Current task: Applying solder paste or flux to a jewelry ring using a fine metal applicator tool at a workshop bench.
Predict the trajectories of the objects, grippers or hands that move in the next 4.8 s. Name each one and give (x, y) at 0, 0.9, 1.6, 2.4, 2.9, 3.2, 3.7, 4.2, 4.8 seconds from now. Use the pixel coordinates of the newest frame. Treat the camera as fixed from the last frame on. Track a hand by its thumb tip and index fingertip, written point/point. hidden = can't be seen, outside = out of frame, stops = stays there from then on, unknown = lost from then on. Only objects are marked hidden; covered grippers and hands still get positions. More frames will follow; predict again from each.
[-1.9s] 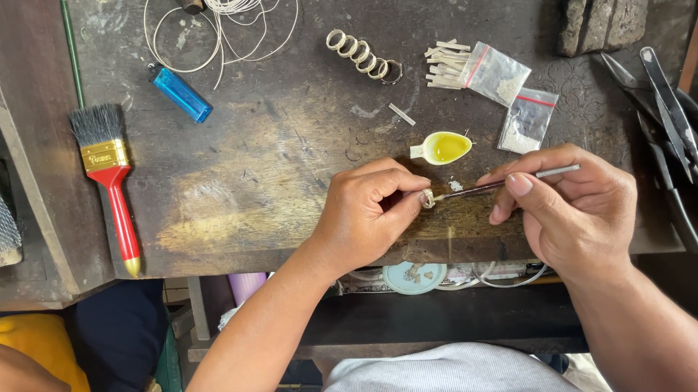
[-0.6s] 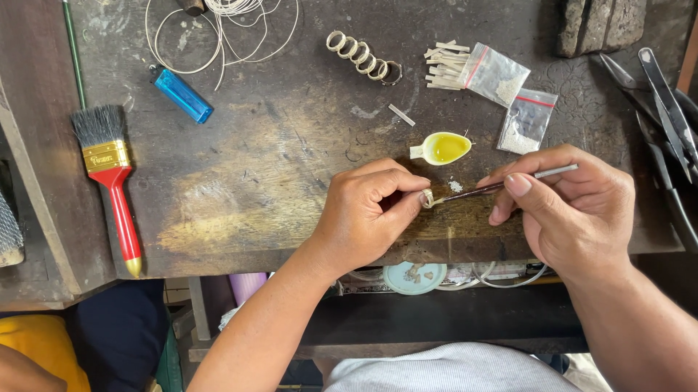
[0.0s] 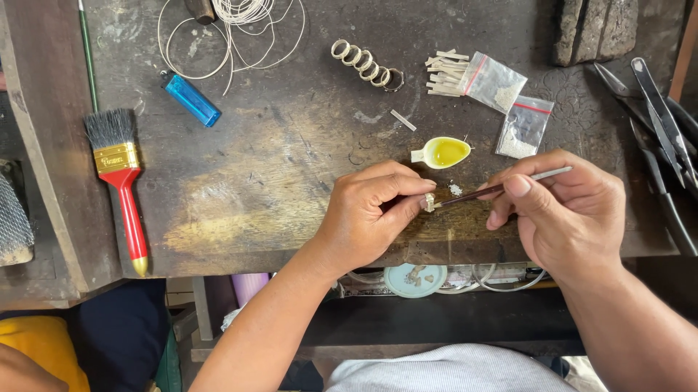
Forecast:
small silver ring: (430, 203) (426, 197) (419, 191) (437, 195) (436, 192) (436, 191) (437, 196) stops
thin maroon applicator brush with silver end: (503, 187) (540, 165) (536, 161) (538, 149) (525, 145) (529, 145) (539, 168) (512, 183) (513, 183)
left hand: (426, 198)/(433, 186) (425, 194)/(428, 185) (418, 192)/(418, 181) (437, 203)/(428, 208) (432, 194)/(428, 197) stops
right hand: (511, 182)/(505, 180) (550, 154)/(546, 160) (549, 144)/(546, 154) (545, 144)/(545, 147) (526, 140)/(530, 140) (530, 139)/(533, 142) (551, 160)/(546, 162) (524, 177)/(516, 177) (525, 174)/(520, 176)

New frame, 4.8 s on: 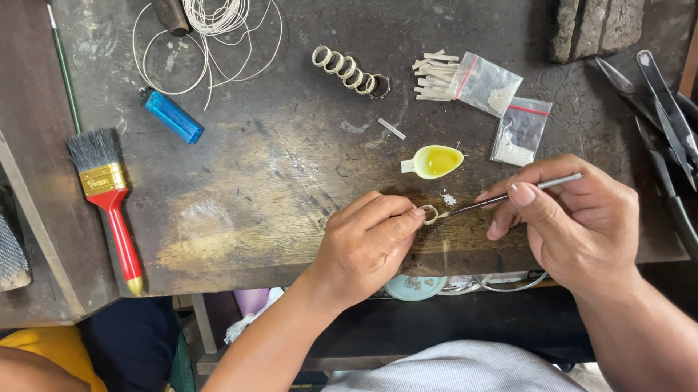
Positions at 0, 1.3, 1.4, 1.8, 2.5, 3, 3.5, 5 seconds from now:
small silver ring: (428, 215) (417, 205) (416, 206) (416, 205) (417, 205) (419, 207) (418, 208) (420, 216)
thin maroon applicator brush with silver end: (505, 197) (519, 191) (508, 208) (497, 212) (505, 213) (513, 185) (513, 185) (504, 197)
right hand: (517, 188)/(512, 189) (523, 188)/(526, 184) (512, 203)/(510, 201) (496, 209)/(494, 207) (508, 210)/(511, 206) (512, 173)/(513, 177) (512, 173)/(515, 177) (519, 197)/(510, 194)

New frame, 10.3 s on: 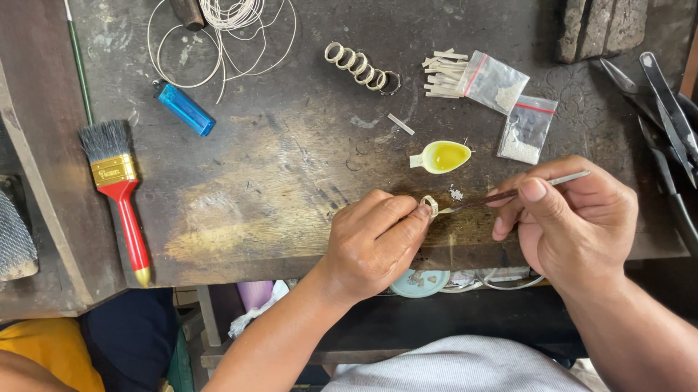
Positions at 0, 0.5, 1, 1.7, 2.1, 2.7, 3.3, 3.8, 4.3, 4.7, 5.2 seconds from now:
thin maroon applicator brush with silver end: (513, 193) (509, 195) (509, 193) (510, 192) (511, 192) (512, 191) (533, 184) (519, 176) (524, 176) (512, 186) (502, 190)
right hand: (525, 184)/(520, 188) (523, 191)/(515, 191) (523, 189)/(516, 190) (525, 188)/(518, 190) (528, 187)/(520, 190) (526, 186)/(518, 189) (539, 175)/(536, 178) (517, 168)/(521, 166) (526, 167)/(528, 170) (531, 181)/(519, 182) (514, 187)/(508, 188)

